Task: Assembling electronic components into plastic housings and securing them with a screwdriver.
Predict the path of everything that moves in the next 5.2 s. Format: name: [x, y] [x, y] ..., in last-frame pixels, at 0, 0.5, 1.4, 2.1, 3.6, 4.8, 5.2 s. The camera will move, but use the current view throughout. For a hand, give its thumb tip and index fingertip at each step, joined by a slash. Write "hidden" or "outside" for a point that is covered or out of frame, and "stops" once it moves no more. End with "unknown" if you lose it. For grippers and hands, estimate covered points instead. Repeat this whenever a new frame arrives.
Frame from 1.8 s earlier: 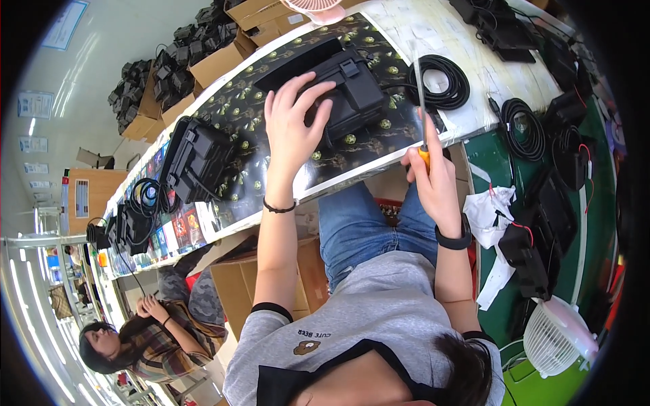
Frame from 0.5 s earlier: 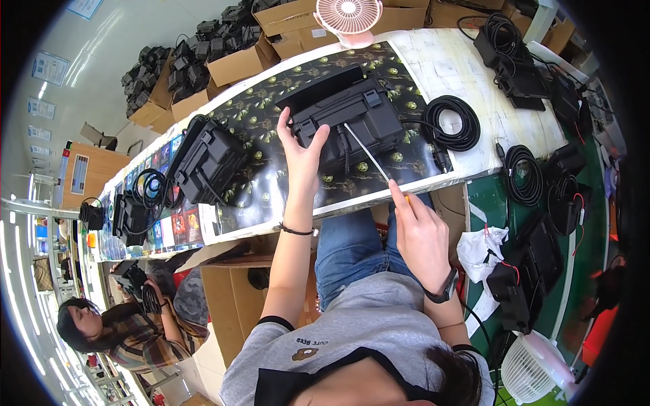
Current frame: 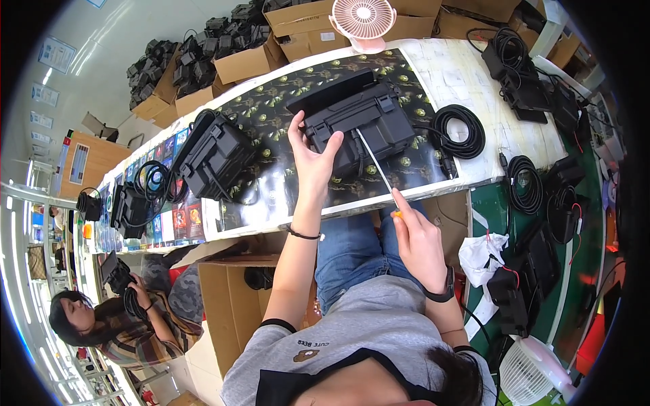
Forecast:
yellow-handled screwdriver: [389, 190] [389, 192] [379, 210] [426, 97] [424, 104] [399, 93] [425, 99]
black plastic housing with panel: [353, 124] [348, 120] [342, 128] [339, 154] [337, 154] stops
left hand: [341, 134]/[302, 112] [340, 139]/[299, 116] [330, 153]/[290, 130] [323, 186]/[285, 160] [317, 188]/[281, 160] [301, 186]/[281, 149] [324, 199]/[285, 177]
right hand: [397, 221]/[397, 189] [399, 218]/[392, 190] [395, 246]/[388, 209] [403, 119]/[415, 110] [392, 129]/[412, 121] [371, 125]/[396, 120] [376, 122]/[404, 123]

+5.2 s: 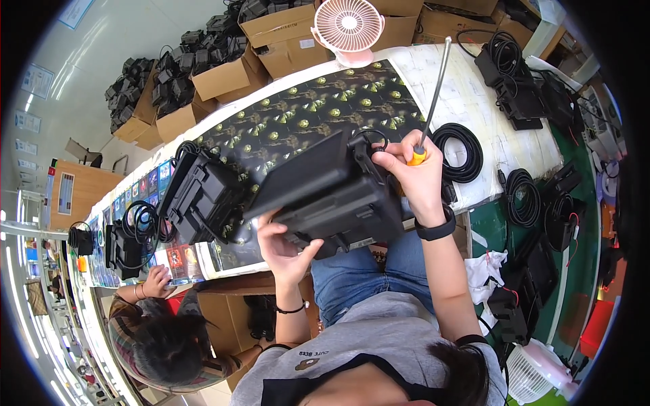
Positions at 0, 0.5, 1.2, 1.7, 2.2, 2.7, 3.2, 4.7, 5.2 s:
yellow-handled screwdriver: [427, 128] [442, 129] [451, 133] [472, 147] [469, 142] [461, 150] [401, 140] [422, 92] [414, 93]
black plastic housing with panel: [330, 198] [346, 210] [327, 203] [359, 215] [357, 206] [332, 195] [246, 195] [206, 199] [206, 199]
coiled black cable: [457, 153] [457, 153] [457, 153] [457, 153] [457, 153] [445, 157] [389, 146] [178, 165] [178, 165]
left hand: [323, 241]/[280, 221] [305, 234]/[283, 204] [325, 258]/[278, 247] [310, 236]/[297, 209] [347, 254]/[308, 237] [328, 231]/[299, 225] [242, 222]/[219, 227] [325, 68]/[317, 62] [334, 64]/[326, 67]
right hand: [374, 156]/[404, 157] [390, 173]/[419, 167] [393, 168]/[428, 166] [404, 177]/[436, 174] [415, 155]/[442, 166] [444, 178]/[464, 162] [394, 170]/[406, 157] [400, 100]/[406, 104] [392, 104]/[398, 108]

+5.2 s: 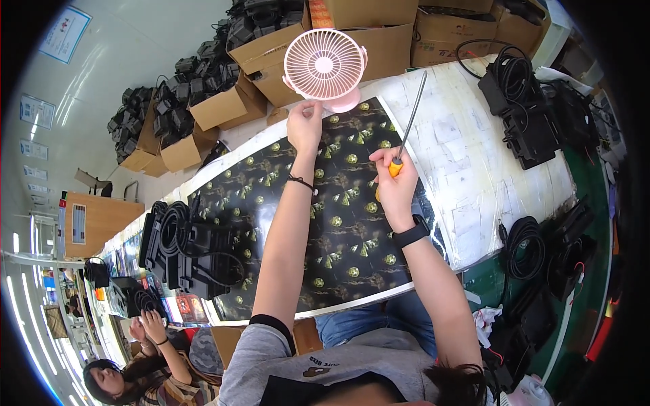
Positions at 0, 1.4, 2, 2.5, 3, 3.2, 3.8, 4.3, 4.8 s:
left hand: [318, 104]/[311, 106] [325, 93]/[314, 92] [326, 99]/[313, 99] [318, 98]/[310, 102] [324, 97]/[311, 98] [323, 96]/[310, 98] [323, 98]/[309, 99] [302, 95]/[293, 90] [299, 87]/[296, 87]

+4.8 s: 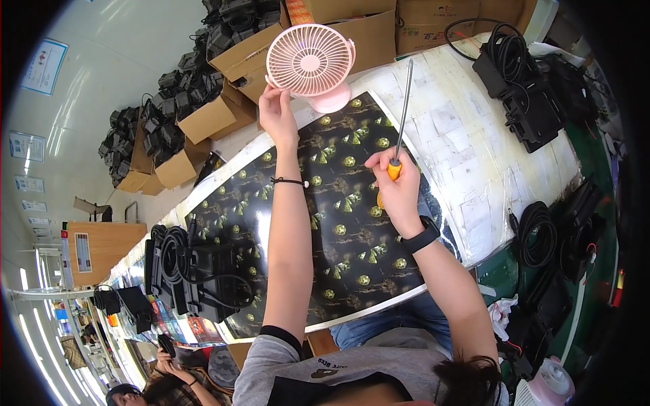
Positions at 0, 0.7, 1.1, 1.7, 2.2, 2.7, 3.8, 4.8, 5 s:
yellow-handled screwdriver: [401, 135] [401, 136] [400, 137] [400, 137] [399, 137] [400, 136] [510, 100] [511, 228] [490, 220]
small pink desk fan: [311, 63] [312, 63] [311, 62] [310, 63] [309, 63] [311, 63] [312, 79] stops
black plastic housing with panel: [525, 104] [525, 104] [525, 104] [525, 104] [525, 104] [525, 104] [535, 105] [409, 249] [406, 250]
coiled black cable: [507, 53] [507, 53] [507, 53] [507, 53] [507, 53] [507, 53] [507, 53] [395, 279] [378, 235]
left hand: [285, 89]/[281, 90] [287, 89]/[267, 84] [286, 86]/[274, 73] [285, 86]/[278, 72] [306, 95]/[288, 80] [312, 102]/[290, 96] [243, 246]/[231, 241] [375, 336]/[411, 301] [367, 285]/[371, 262]

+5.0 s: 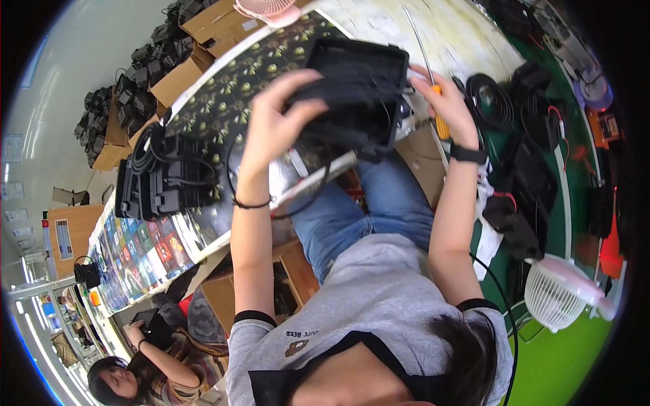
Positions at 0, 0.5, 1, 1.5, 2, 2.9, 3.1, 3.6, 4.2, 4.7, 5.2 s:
yellow-handled screwdriver: [431, 77] [418, 79] [413, 75] [389, 46] [390, 54] [408, 66] [417, 72] [411, 60] [392, 47] [374, 41] [385, 54]
black plastic housing with panel: [353, 96] [348, 102] [343, 97] [339, 104] [337, 109] [332, 114] [330, 110] [320, 104] [302, 99] [299, 97] [301, 109]
coiled black cable: [330, 101] [236, 130] [247, 146] stops
left hand: [316, 105]/[316, 80] [248, 137]/[232, 124] [309, 172]/[276, 139] [339, 186]/[349, 180] [257, 155]/[245, 120] [333, 188]/[328, 174] [325, 187]/[315, 171] [324, 171]/[287, 152] [311, 135]/[255, 130] [303, 132]/[265, 128] [304, 137]/[274, 128]
right hand: [413, 80]/[411, 70] [396, 83]/[402, 68] [388, 81]/[399, 64] [370, 68]/[373, 54] [368, 76]/[376, 66] [379, 94]/[402, 81] [381, 95]/[410, 84] [378, 94]/[405, 76] [360, 66]/[379, 58] [346, 46]/[352, 45] [357, 82]/[365, 68]

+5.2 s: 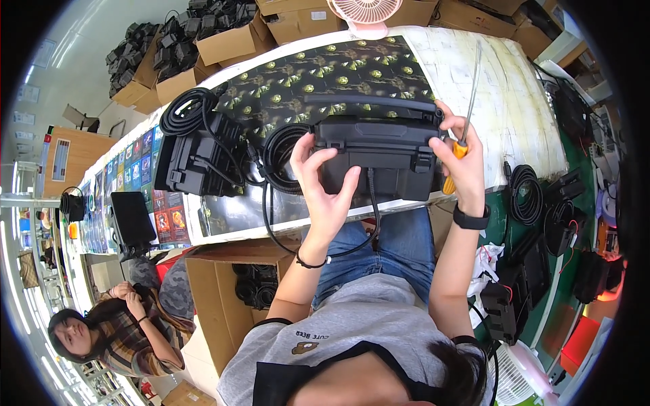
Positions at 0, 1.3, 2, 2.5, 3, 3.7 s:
yellow-handled screwdriver: [467, 124] [446, 133] [408, 152] [453, 178] [438, 175] [414, 175]
black plastic housing with panel: [376, 150] [385, 127] [383, 124] [390, 126] [375, 97] [367, 100]
left hand: [358, 169]/[333, 149] [366, 134]/[354, 107] [365, 168]/[358, 121] [387, 137]/[384, 107] [377, 111]/[379, 68] [342, 114]/[321, 76]
right hand: [430, 139]/[443, 128] [432, 126]/[438, 113] [414, 158]/[430, 124] [435, 194]/[446, 167] [438, 207]/[452, 170] [425, 208]/[415, 185]

